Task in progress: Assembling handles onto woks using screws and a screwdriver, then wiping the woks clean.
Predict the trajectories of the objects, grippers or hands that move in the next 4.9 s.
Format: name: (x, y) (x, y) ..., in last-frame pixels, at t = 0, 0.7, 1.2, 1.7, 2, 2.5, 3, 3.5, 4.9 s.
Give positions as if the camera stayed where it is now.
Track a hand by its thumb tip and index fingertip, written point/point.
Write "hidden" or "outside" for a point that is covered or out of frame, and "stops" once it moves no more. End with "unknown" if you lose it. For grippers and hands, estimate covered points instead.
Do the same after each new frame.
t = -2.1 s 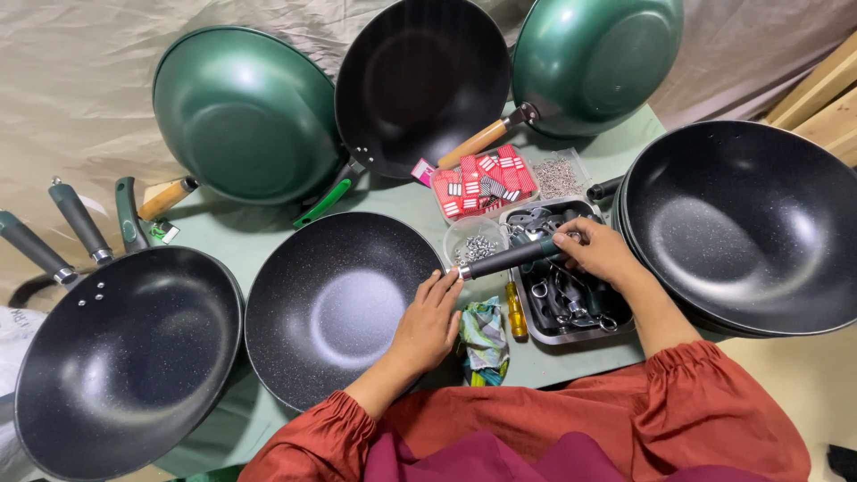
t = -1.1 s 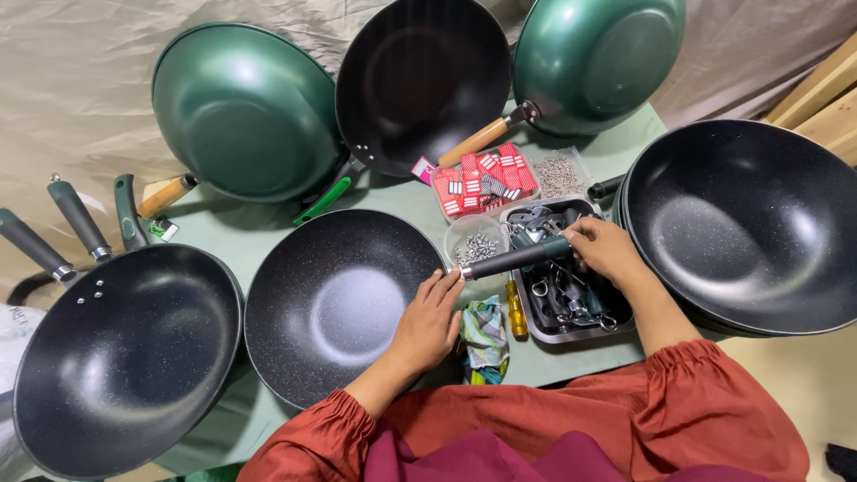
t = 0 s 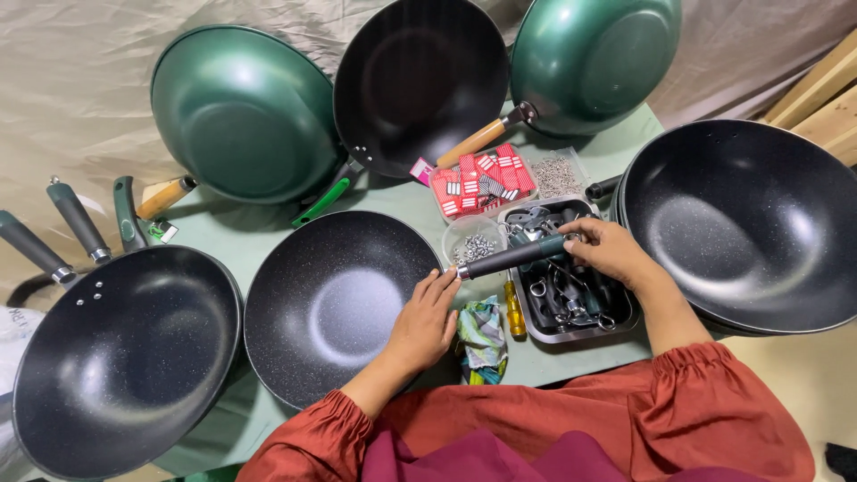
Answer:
left hand: (454, 312)/(457, 280) (456, 313)/(459, 280) (458, 311)/(460, 279) (456, 311)/(458, 279) (457, 312)/(460, 279) (458, 312)/(460, 280) (455, 311)/(458, 279) (454, 311)/(459, 279) (548, 209)/(546, 189)
right hand: (569, 246)/(562, 232) (562, 250)/(562, 234) (561, 249)/(561, 233) (563, 247)/(564, 231) (568, 235)/(562, 233) (569, 232)/(564, 229) (568, 235)/(564, 229) (573, 229)/(565, 231) (554, 180)/(554, 184)

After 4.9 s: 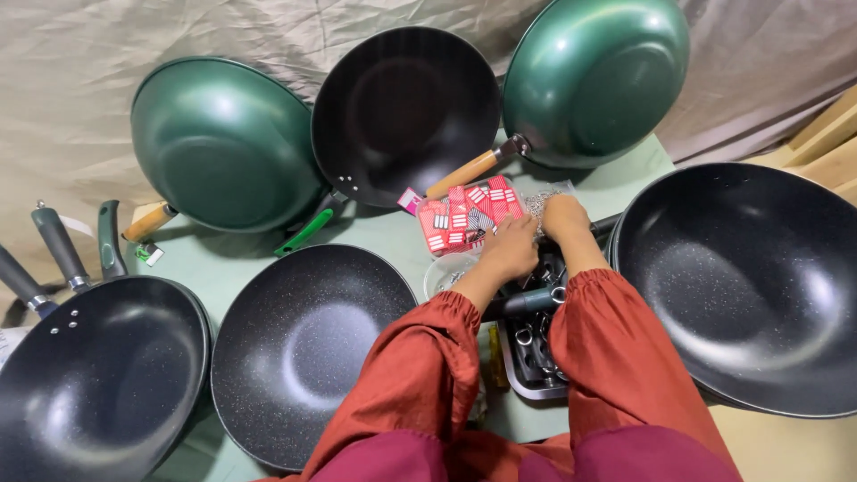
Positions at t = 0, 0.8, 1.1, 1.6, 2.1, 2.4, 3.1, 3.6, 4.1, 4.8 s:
red patterned tag: hidden hidden hidden (453, 224) (454, 231) (447, 229) (374, 290) (348, 366) (345, 374) (338, 370)
small silver ball chain: hidden (529, 187) (484, 185) (456, 209) (437, 231) (422, 247) (375, 302) (341, 385) (330, 377) (330, 355)
left hand: (534, 247)/(534, 224) (513, 204)/(516, 181) (483, 191)/(486, 178) (453, 231)/(453, 226) (446, 236)/(450, 229) (439, 214)/(441, 206) (349, 314)/(363, 305) (321, 357)/(325, 345) (323, 358)/(327, 348) (320, 351)/(329, 338)
right hand: (548, 212)/(548, 215) (535, 192)/(533, 191) (493, 186)/(490, 181) (457, 203)/(455, 205) (458, 217)/(457, 218) (449, 201)/(448, 203) (382, 276)/(377, 279) (345, 370)/(339, 374) (326, 353)/(321, 354) (331, 316)/(330, 313)

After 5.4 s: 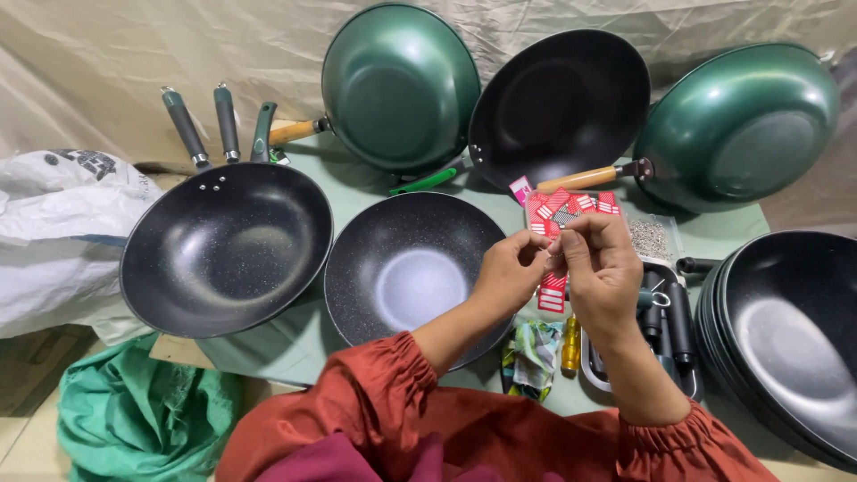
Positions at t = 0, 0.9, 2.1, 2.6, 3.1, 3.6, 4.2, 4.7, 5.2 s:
red patterned tag: (552, 287) (541, 324) (555, 308) (554, 304) (549, 300) (546, 297) (545, 299) (546, 290) (536, 284)
small silver ball chain: (556, 241) (559, 277) (574, 258) (569, 258) (563, 263) (558, 264) (544, 261) (557, 252) (546, 263)
left hand: (547, 257)/(553, 248) (538, 303)/(541, 298) (553, 286)/(555, 281) (546, 281)/(547, 278) (543, 279)/(544, 270) (542, 283)/(544, 263) (544, 282)/(549, 251) (546, 279)/(552, 250) (547, 269)/(548, 262)
right hand: (571, 229)/(570, 225) (576, 255)/(573, 252) (592, 241)/(589, 241) (580, 246)/(576, 244) (577, 249)/(574, 246) (566, 257)/(566, 254) (551, 267)/(547, 255) (574, 251)/(572, 247) (547, 258)/(551, 245)

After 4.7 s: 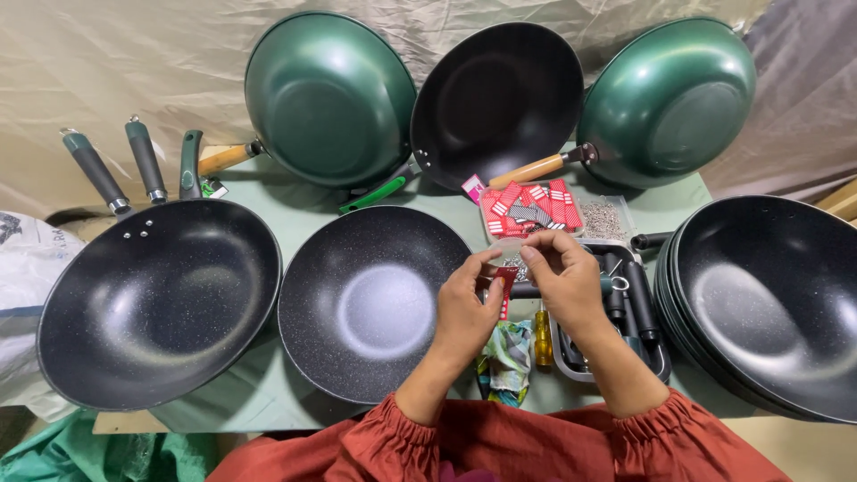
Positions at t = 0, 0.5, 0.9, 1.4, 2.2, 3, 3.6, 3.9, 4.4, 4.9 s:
metal handle hanging ring: (620, 284) (620, 284) (620, 284) (620, 284) (620, 284) (636, 283) (646, 283) (648, 287) (647, 283) (634, 284)
red patterned tag: (503, 292) (493, 288) (493, 292) (496, 295) (497, 289) (580, 267) (627, 306) (624, 310) hidden hidden
small silver ball chain: (509, 252) (499, 265) (498, 267) (500, 270) (493, 269) (581, 252) (636, 298) (632, 299) (625, 290) hidden
left hand: (502, 281)/(503, 251) (501, 271)/(501, 264) (490, 262)/(490, 259) (500, 265)/(492, 262) (496, 271)/(498, 258) (564, 258)/(567, 252) (630, 289)/(638, 285) (631, 293)/(638, 287) (630, 282)/(638, 271) (629, 281)/(633, 280)
right hand: (525, 248)/(522, 244) (500, 260)/(501, 247) (503, 260)/(509, 256) (504, 258)/(506, 259) (495, 267)/(497, 261) (598, 236)/(600, 237) (651, 301)/(650, 295) (640, 298)/(643, 295) (625, 296)/(628, 292) (621, 293)/(629, 287)

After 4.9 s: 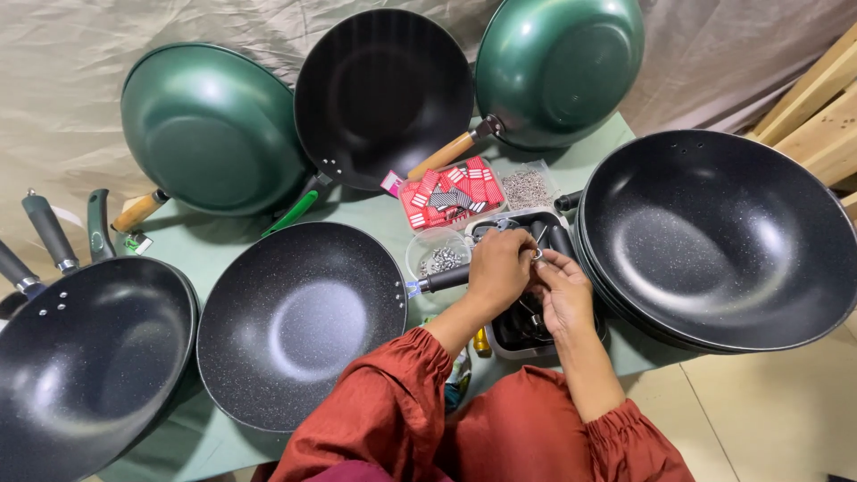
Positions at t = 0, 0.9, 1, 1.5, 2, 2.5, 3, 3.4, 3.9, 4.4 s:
left hand: (531, 253)/(534, 251) (534, 260)/(535, 257) (535, 259)/(536, 257) (549, 260)/(539, 267) (535, 258)/(534, 254) stops

